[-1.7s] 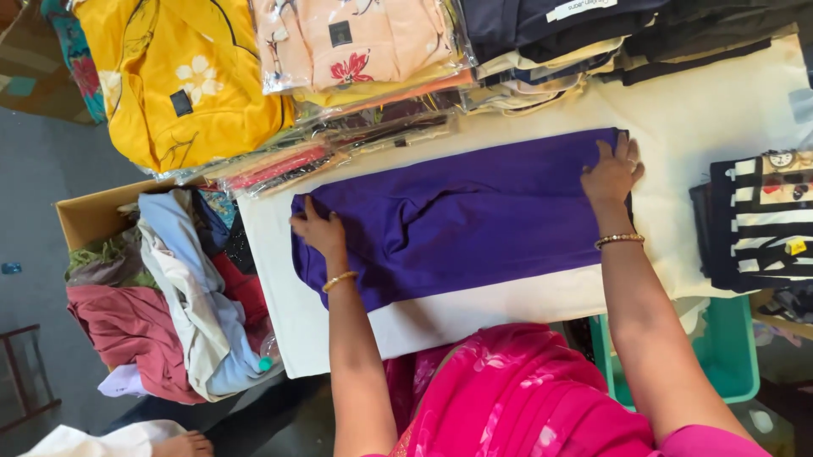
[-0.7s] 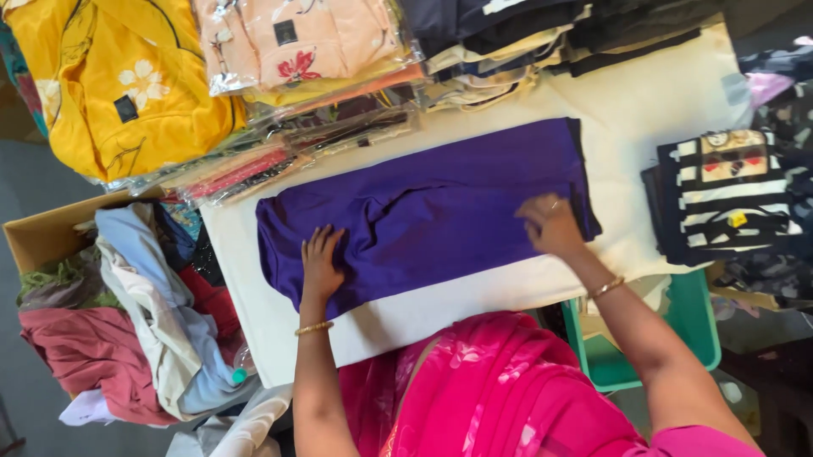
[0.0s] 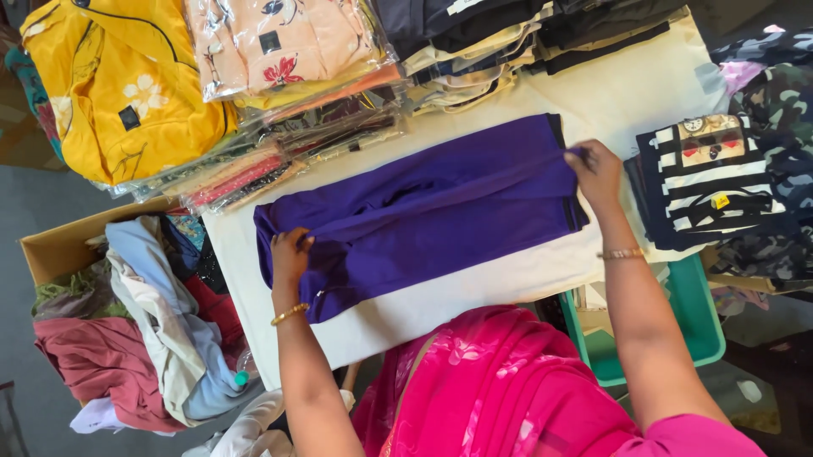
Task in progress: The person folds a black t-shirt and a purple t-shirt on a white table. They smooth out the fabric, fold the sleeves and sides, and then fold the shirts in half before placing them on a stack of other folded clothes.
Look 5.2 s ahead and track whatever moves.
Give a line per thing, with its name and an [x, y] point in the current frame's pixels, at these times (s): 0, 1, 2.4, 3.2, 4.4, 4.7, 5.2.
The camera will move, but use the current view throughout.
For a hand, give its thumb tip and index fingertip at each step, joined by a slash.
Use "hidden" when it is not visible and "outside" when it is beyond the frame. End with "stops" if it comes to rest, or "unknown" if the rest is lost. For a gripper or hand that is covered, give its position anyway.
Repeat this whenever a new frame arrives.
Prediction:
left hand: [314, 240]/[309, 230] [317, 198]/[311, 197] [356, 210]/[321, 204] [332, 235]/[313, 226] [300, 228]/[290, 217] [357, 267]/[346, 256] [380, 308]/[369, 302]
right hand: [564, 158]/[570, 151] [557, 136]/[566, 118] [538, 160]/[565, 150] [553, 161]/[567, 141] [540, 148]/[544, 124] [545, 208]/[551, 189] [556, 236]/[557, 218]

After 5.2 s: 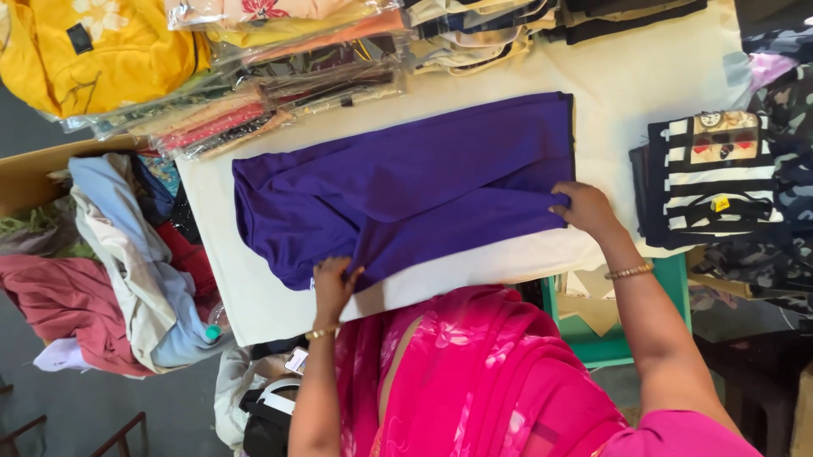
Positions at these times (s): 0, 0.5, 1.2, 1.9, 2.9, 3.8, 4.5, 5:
purple t-shirt: [406, 190] [407, 181] [401, 180] [404, 173] [414, 179] [361, 200] [362, 197] [367, 194]
left hand: [361, 269]/[351, 261] [336, 216]/[318, 203] [295, 265]/[278, 250] [306, 275]/[284, 260] [458, 207]/[453, 178] [393, 185]/[418, 163] [403, 202]/[382, 176] [416, 184]/[410, 166]
right hand: [551, 211]/[554, 193] [545, 162]/[559, 132] [542, 175]/[565, 138] [520, 172]/[525, 145] [558, 142]/[581, 125] [429, 212]/[430, 155] [420, 213]/[409, 177] [456, 190]/[473, 155]

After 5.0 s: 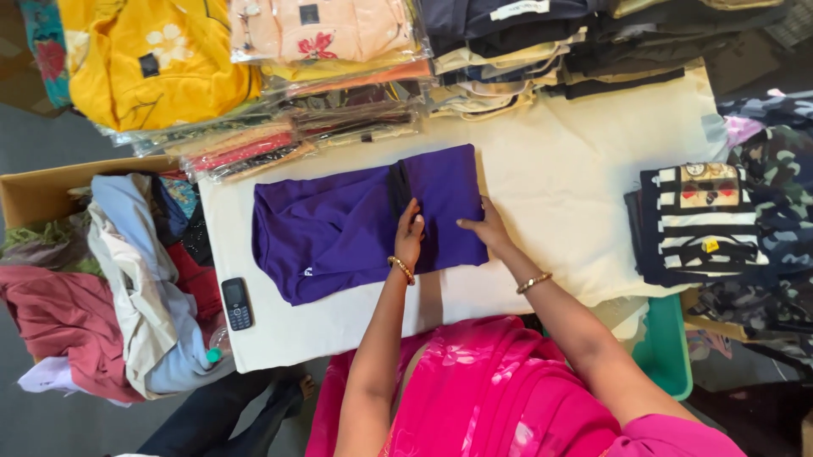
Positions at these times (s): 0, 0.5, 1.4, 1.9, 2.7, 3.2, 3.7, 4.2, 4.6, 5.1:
purple t-shirt: [371, 223] [326, 238] [387, 212] [390, 206] [391, 209] [393, 210] [390, 211] [383, 213] [361, 217] [335, 228]
left hand: [418, 216]/[413, 200] [327, 247]/[304, 239] [339, 251]/[328, 242] [332, 245]/[316, 230] [366, 219]/[352, 205] [393, 215]/[394, 196] [394, 233]/[388, 215] [439, 222]/[434, 206] [392, 219]/[392, 210] [310, 236]/[288, 224]
right hand: [454, 223]/[471, 193] [367, 304]/[352, 255] [479, 205]/[492, 185] [490, 213]/[516, 186] [469, 214]/[484, 182] [422, 230]/[430, 187] [456, 206]/[448, 189] [470, 211]/[483, 187] [425, 244]/[438, 208] [415, 261]/[411, 221]

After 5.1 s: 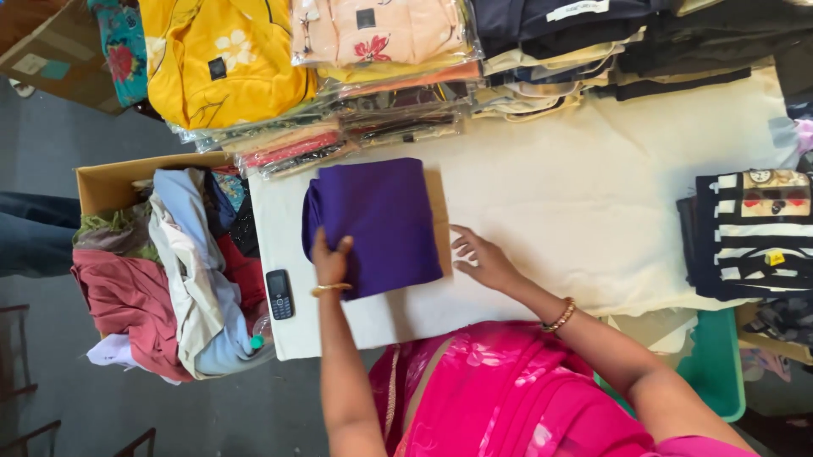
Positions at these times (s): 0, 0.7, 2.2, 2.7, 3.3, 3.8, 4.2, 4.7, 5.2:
purple t-shirt: [375, 228] [374, 223] [473, 220] [475, 215] [470, 219] [473, 216] [474, 215] [474, 216] [473, 208]
left hand: [351, 236]/[330, 223] [350, 218]/[342, 206] [427, 238]/[422, 231] [422, 190]/[417, 199] [426, 220]/[419, 209] [420, 190]/[418, 187] [428, 230]/[410, 222] [434, 234]/[412, 223] [429, 230]/[412, 229]
right hand: [453, 266]/[450, 226] [488, 253]/[486, 228] [528, 229]/[531, 221] [525, 176]/[522, 178] [524, 201]/[516, 190] [508, 161]/[510, 157] [522, 212]/[539, 199] [519, 207]/[536, 193] [517, 209]/[521, 207]

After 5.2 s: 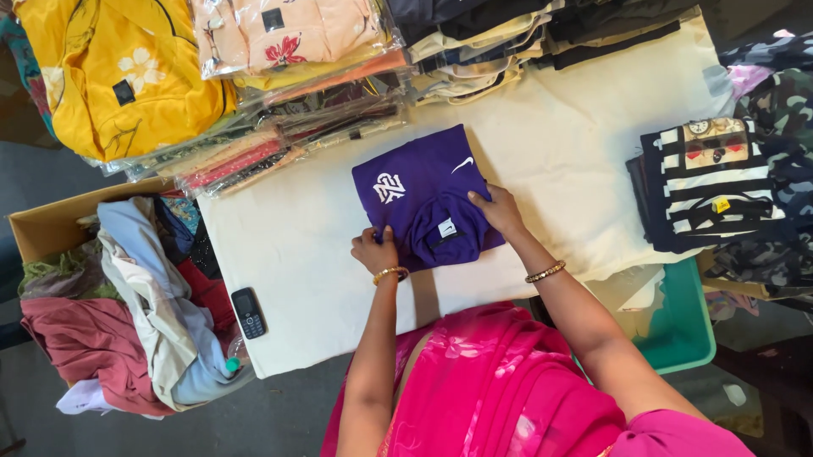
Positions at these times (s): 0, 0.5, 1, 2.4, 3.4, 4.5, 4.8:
left hand: [388, 226]/[370, 227] [385, 236]/[377, 233] [374, 213]/[371, 200] [402, 235]/[381, 233] [394, 207]/[375, 208] [428, 197]/[418, 168] [429, 195]/[414, 166]
right hand: [469, 194]/[474, 190] [481, 210]/[484, 208] [486, 187]/[481, 176] [473, 204]/[483, 199] [465, 189]/[479, 175] [436, 200]/[432, 167] [436, 192]/[435, 160]

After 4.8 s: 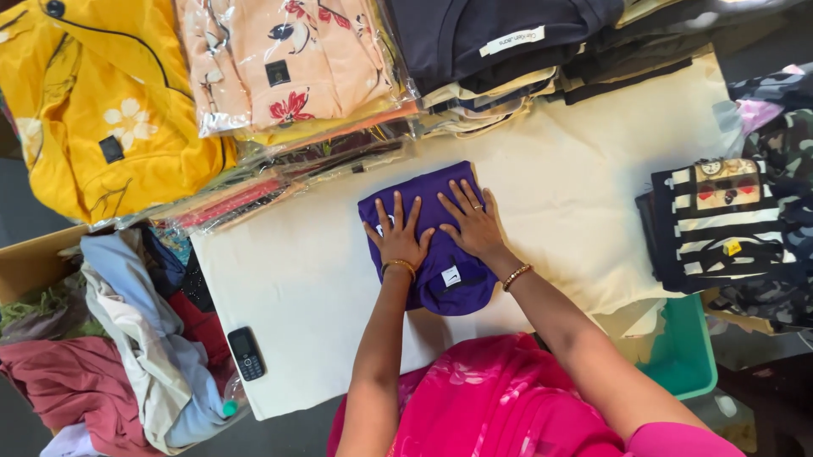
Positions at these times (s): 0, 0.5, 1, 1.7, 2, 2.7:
left hand: [433, 229]/[418, 198] [399, 216]/[375, 198] [376, 201]/[354, 188] [391, 271]/[380, 269] [390, 259]/[375, 256] [410, 260]/[400, 245]
right hand: [441, 226]/[440, 194] [451, 207]/[463, 177] [465, 179]/[477, 158] [490, 236]/[503, 223] [490, 236]/[491, 222] [489, 237]/[482, 225]

